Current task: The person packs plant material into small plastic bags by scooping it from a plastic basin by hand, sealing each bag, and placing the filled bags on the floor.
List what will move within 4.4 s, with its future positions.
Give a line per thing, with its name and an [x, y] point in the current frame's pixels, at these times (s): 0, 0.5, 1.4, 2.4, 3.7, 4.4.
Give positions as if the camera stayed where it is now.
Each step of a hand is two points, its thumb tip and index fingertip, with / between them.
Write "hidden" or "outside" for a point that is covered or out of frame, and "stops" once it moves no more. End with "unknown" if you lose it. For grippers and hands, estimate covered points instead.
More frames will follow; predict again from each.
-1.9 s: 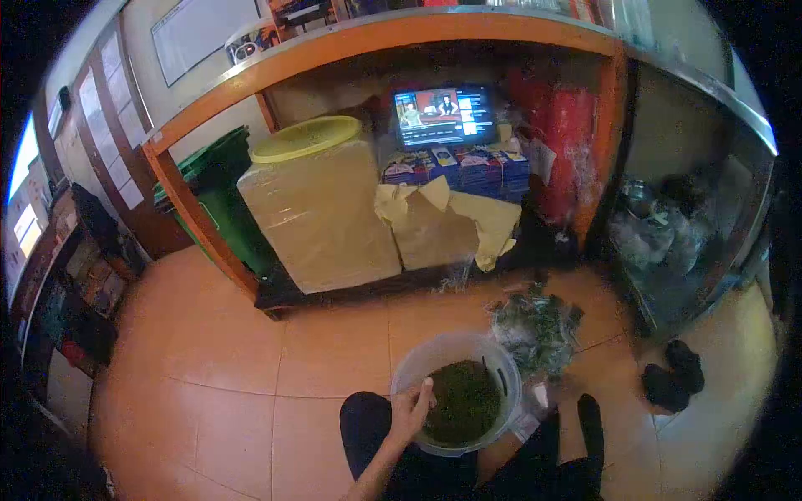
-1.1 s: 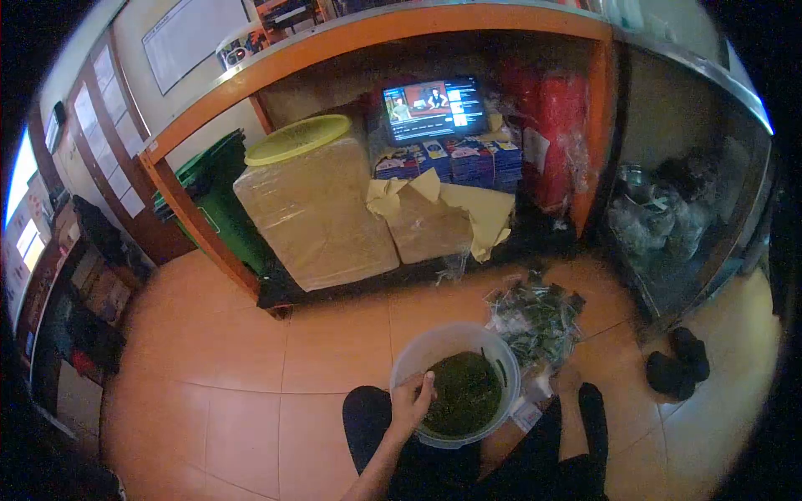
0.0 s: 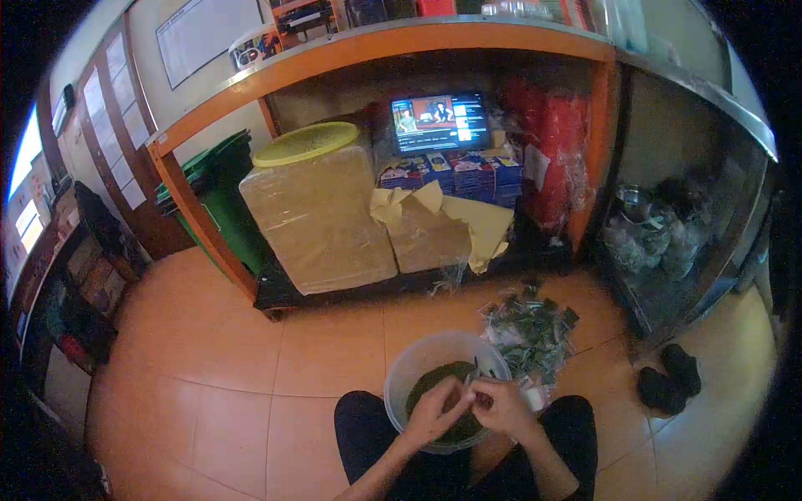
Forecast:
small clear zip bag: [470, 386] [462, 384] [448, 397] [405, 373] [411, 379] [428, 369]
left hand: [464, 391]/[460, 390] [456, 399]/[448, 390] [458, 407]/[452, 377] [420, 375]/[409, 369] [424, 384]/[411, 360] [433, 370]/[427, 352]
right hand: [465, 400]/[473, 397] [477, 385]/[484, 382] [462, 389]/[467, 388] [475, 382]/[471, 377] [485, 354]/[483, 354] [471, 371]/[470, 367]

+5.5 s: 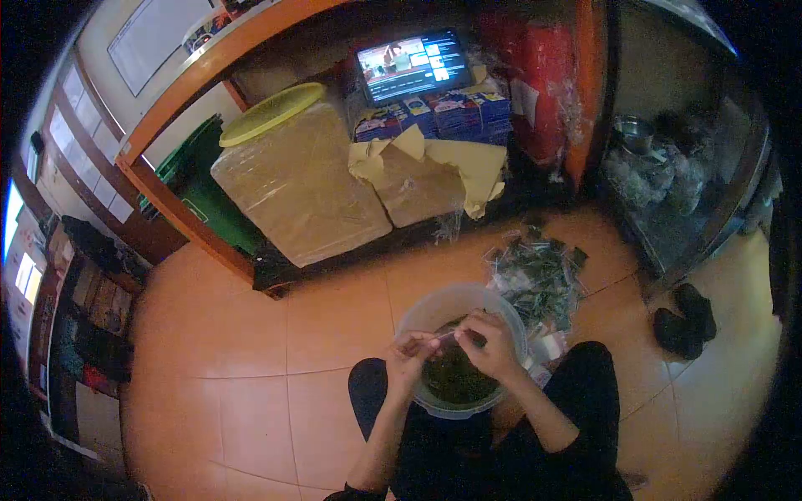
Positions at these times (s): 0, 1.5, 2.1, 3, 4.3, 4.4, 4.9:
small clear zip bag: [447, 341] [439, 355] [448, 349] hidden hidden hidden hidden
left hand: [435, 341]/[432, 341] [439, 351]/[438, 351] [434, 339]/[432, 342] [419, 334]/[428, 351] [452, 358]/[442, 350] [448, 353]/[435, 335] [468, 365]/[446, 327]
right hand: [459, 332]/[463, 332] [447, 354]/[453, 347] [470, 347]/[477, 343] [560, 334]/[565, 330] [475, 350]/[482, 348] stops

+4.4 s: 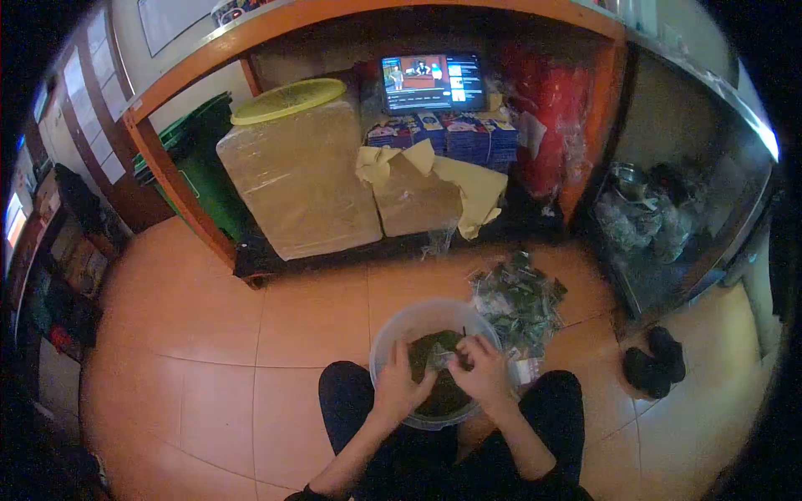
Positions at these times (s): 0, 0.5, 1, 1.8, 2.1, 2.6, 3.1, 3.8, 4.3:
small black spoon: [464, 333] [464, 333] [455, 333] [439, 342] [450, 341] [465, 333] [468, 329] [463, 333] hidden
small clear zip bag: [441, 358] [444, 362] [393, 348] [387, 338] [389, 339] [390, 347] [417, 355] [420, 347] [425, 337]
left hand: [430, 363]/[419, 344] [447, 377]/[431, 338] [414, 346]/[401, 329] [399, 338]/[392, 339] [404, 340]/[393, 334] [400, 347]/[385, 326] [422, 358]/[411, 332] [424, 345]/[412, 317] [428, 342]/[419, 330]
right hand: [458, 358]/[463, 354] [459, 360]/[463, 358] [456, 339]/[457, 331] [440, 346]/[435, 342] [456, 351]/[450, 349] [476, 335]/[471, 332] [490, 323]/[483, 320] [450, 365]/[448, 356] [442, 340]/[444, 320]

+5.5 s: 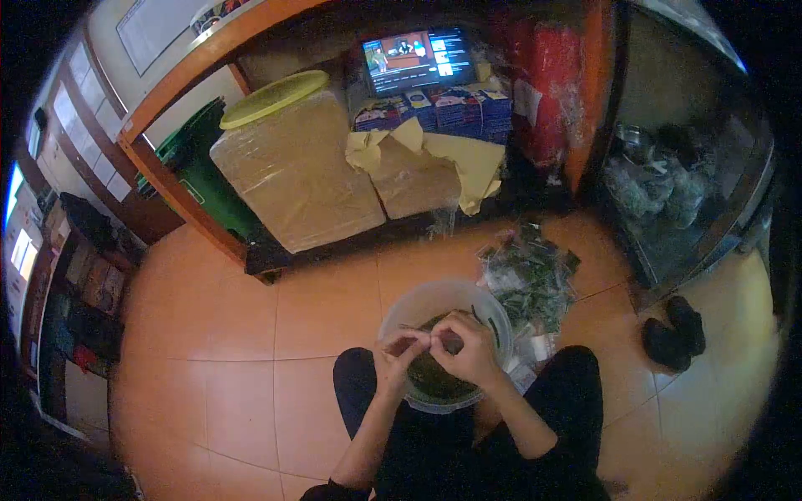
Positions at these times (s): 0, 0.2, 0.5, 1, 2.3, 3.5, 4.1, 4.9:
small clear zip bag: [429, 339] [429, 344] [439, 335] [475, 318] hidden hidden hidden hidden
small clear zip bag: hidden hidden hidden hidden [536, 334] [461, 348] [457, 341] [471, 334]
left hand: [427, 342]/[425, 339] [426, 344]/[425, 342] [423, 334]/[420, 334] [421, 316]/[428, 317] [422, 326]/[426, 323] [460, 358]/[454, 357] [457, 354]/[455, 353] [448, 359]/[424, 322]
right hand: [434, 340]/[440, 337] [435, 346]/[444, 340] [457, 336]/[468, 335] [489, 318]/[495, 310] [538, 324]/[548, 327] [459, 358]/[468, 358] [459, 357]/[465, 353] [486, 328]/[487, 327]

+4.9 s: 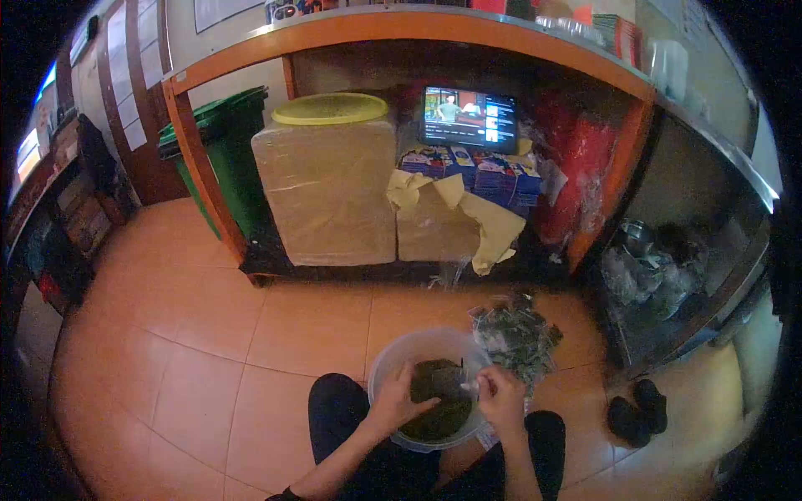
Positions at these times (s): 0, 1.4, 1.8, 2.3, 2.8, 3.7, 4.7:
small black spoon: [462, 364] [425, 367] [441, 368] [432, 371] [453, 368] [460, 367] [465, 362]
small clear zip bag: [466, 382] [393, 352] [394, 352] [395, 356] [388, 363] [413, 364] [427, 377]
left hand: [437, 402]/[422, 363] [409, 358]/[403, 358] [410, 355]/[401, 351] [410, 363]/[394, 340] [402, 369]/[392, 341] [421, 363]/[413, 339] [413, 372]/[412, 372]
right hand: [482, 379]/[482, 378] [423, 372]/[423, 368] [445, 379]/[447, 375] [437, 389]/[443, 386] [456, 380]/[458, 381] [441, 380]/[443, 379] [443, 374]/[446, 374]

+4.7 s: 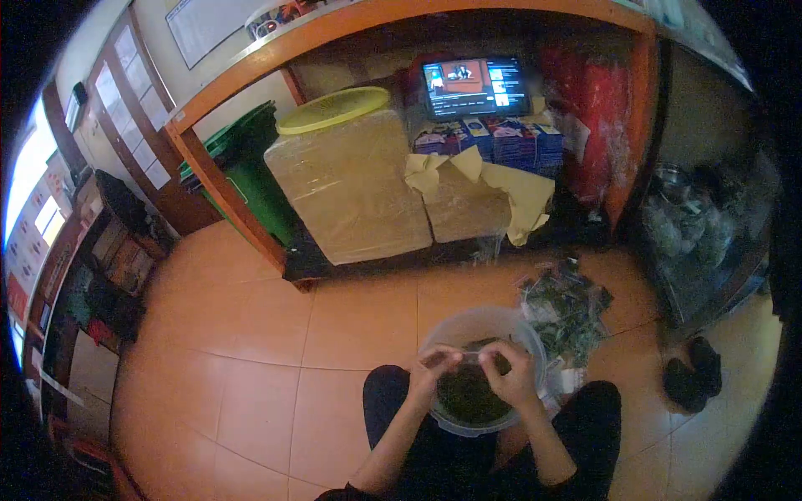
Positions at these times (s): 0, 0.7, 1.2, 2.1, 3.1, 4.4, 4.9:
left hand: [457, 356]/[457, 356] [460, 364]/[460, 363] [447, 348]/[451, 356] [449, 348]/[457, 360] [483, 368]/[487, 376] [492, 377]/[488, 385] [485, 381]/[476, 346]
right hand: [486, 356]/[489, 355] [467, 366]/[475, 361] [493, 356]/[501, 355] [561, 367]/[564, 363] [503, 375]/[504, 362] [493, 383]/[503, 381] [500, 363]/[500, 357]

